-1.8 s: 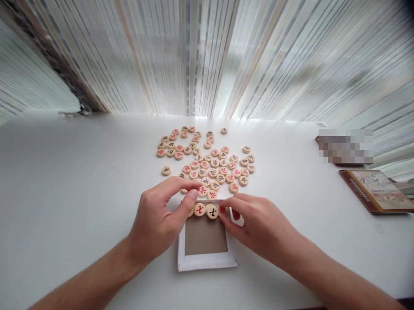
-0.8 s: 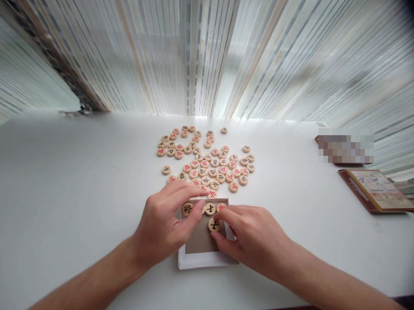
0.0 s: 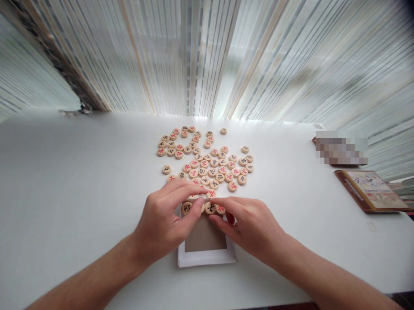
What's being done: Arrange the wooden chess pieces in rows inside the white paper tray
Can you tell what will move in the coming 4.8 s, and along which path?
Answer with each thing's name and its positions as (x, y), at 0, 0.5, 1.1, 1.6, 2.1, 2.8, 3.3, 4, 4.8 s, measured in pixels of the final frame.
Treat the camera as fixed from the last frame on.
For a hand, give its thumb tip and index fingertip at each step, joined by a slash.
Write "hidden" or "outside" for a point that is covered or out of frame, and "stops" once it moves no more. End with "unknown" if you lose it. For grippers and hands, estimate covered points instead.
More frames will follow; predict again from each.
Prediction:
wooden chess piece with red 相: (204, 164) (204, 164) (204, 164) (204, 164) (204, 164) (204, 164) (203, 161) (204, 195) (204, 200)
left hand: (200, 197)/(209, 196) (198, 197)/(207, 194) (193, 189)/(201, 186) (174, 164)/(177, 162) (170, 164)/(174, 163) (173, 171)/(179, 172) (174, 171)/(180, 172) (205, 198)/(211, 194) (207, 202)/(214, 201)
right hand: (215, 214)/(210, 206) (224, 210)/(220, 209) (228, 201)/(226, 207) (254, 159)/(259, 179) (245, 165)/(247, 179) (211, 165)/(208, 167) (204, 165)/(200, 165) (205, 200)/(203, 189) (205, 206)/(206, 200)

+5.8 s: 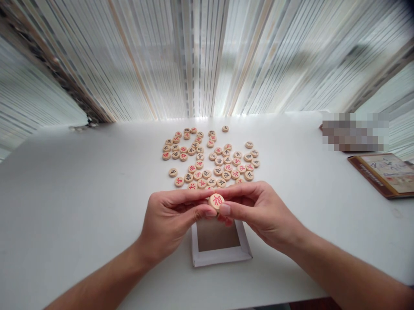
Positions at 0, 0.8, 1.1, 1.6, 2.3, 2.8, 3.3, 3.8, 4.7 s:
left hand: (222, 211)/(217, 194) (219, 213)/(226, 199) (218, 206)/(226, 197) (223, 209)/(224, 187) (221, 214)/(232, 197) (222, 215)/(232, 200) (221, 210)/(227, 195) (214, 206)/(217, 195) (222, 210)/(224, 188)
right hand: (216, 212)/(208, 192) (216, 211)/(216, 203) (218, 204)/(216, 199) (215, 216)/(211, 186) (216, 212)/(216, 214) (215, 214)/(213, 213) (217, 223)/(207, 198) (219, 205)/(213, 196) (218, 218)/(214, 184)

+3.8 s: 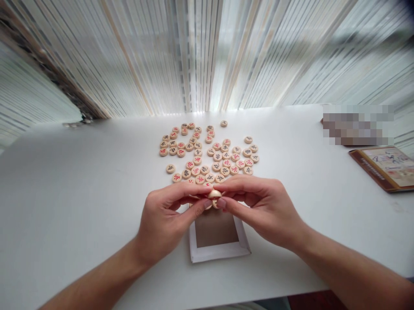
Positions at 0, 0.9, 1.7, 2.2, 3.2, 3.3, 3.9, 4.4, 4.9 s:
wooden chess piece with red 相: (215, 195) (214, 195) (216, 195) (220, 204) (221, 206) (222, 207) (220, 206) (216, 202) (220, 205)
left hand: (211, 203)/(214, 191) (218, 206)/(221, 184) (216, 201)/(220, 186) (220, 213)/(228, 194) (221, 216)/(228, 195) (221, 217)/(230, 195) (220, 219)/(226, 196) (212, 208)/(217, 201) (210, 207)/(215, 199)
right hand: (216, 202)/(209, 192) (215, 215)/(210, 180) (216, 203)/(217, 205) (209, 225)/(221, 211) (213, 225)/(221, 211) (212, 222)/(224, 213) (218, 229)/(220, 211) (213, 223)/(214, 204) (222, 211)/(215, 201)

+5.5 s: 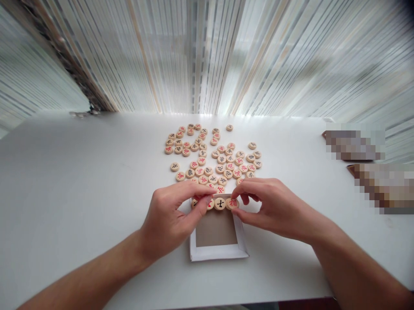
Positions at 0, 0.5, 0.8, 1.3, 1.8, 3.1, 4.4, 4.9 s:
left hand: (208, 197)/(216, 194) (207, 197)/(217, 196) (207, 197)/(217, 196) (208, 197)/(218, 197) (207, 197)/(216, 196) (208, 202)/(214, 198) (210, 206)/(215, 200) (211, 204)/(216, 199)
right hand: (238, 207)/(236, 208) (234, 206)/(234, 207) (235, 208)/(234, 207) (224, 208)/(221, 205) stops

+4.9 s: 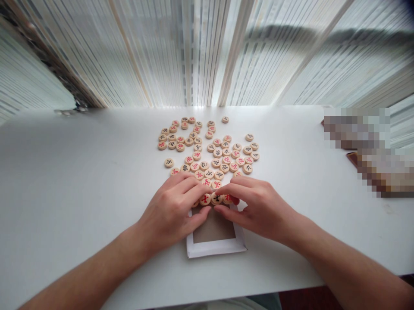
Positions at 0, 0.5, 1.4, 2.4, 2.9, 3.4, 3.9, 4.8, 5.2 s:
left hand: (207, 200)/(212, 195) (204, 200)/(208, 191) (185, 176)/(189, 181) (186, 177)/(191, 179) (179, 172)/(182, 173) (175, 168)/(178, 166) (172, 164)/(176, 164) (175, 167)/(177, 165) (176, 167)/(181, 165)
right hand: (219, 203)/(218, 200) (222, 197)/(222, 196) (233, 205)/(230, 199) (232, 203)/(229, 200) (240, 175)/(240, 178) (235, 160)/(243, 177) (227, 146)/(233, 162) (240, 149)/(241, 163) (231, 153)/(229, 158)

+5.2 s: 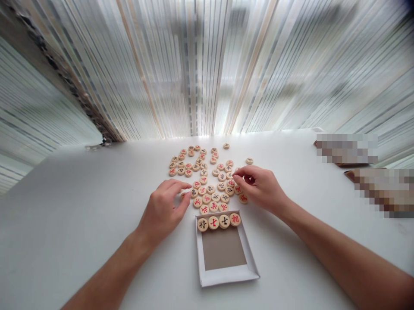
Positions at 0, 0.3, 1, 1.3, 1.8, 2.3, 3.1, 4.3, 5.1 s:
wooden chess piece with black 象: (222, 177) (222, 177) (235, 171) (219, 206) (215, 215) (217, 216) (218, 210) (221, 214) (227, 216)
left hand: (188, 191)/(192, 189) (189, 192)/(193, 190) (193, 195)/(196, 191) (212, 212)/(211, 205) (217, 213)/(222, 210) (222, 218)/(228, 219) (221, 215)/(220, 203) (222, 222)/(224, 208) (222, 226)/(231, 212)
right hand: (235, 177)/(234, 181) (226, 175)/(225, 176) (229, 171)/(231, 169) (217, 212)/(219, 200) (216, 224)/(220, 212) (213, 224)/(221, 217) (220, 210)/(216, 198) (221, 211)/(212, 207) (218, 233)/(223, 217)

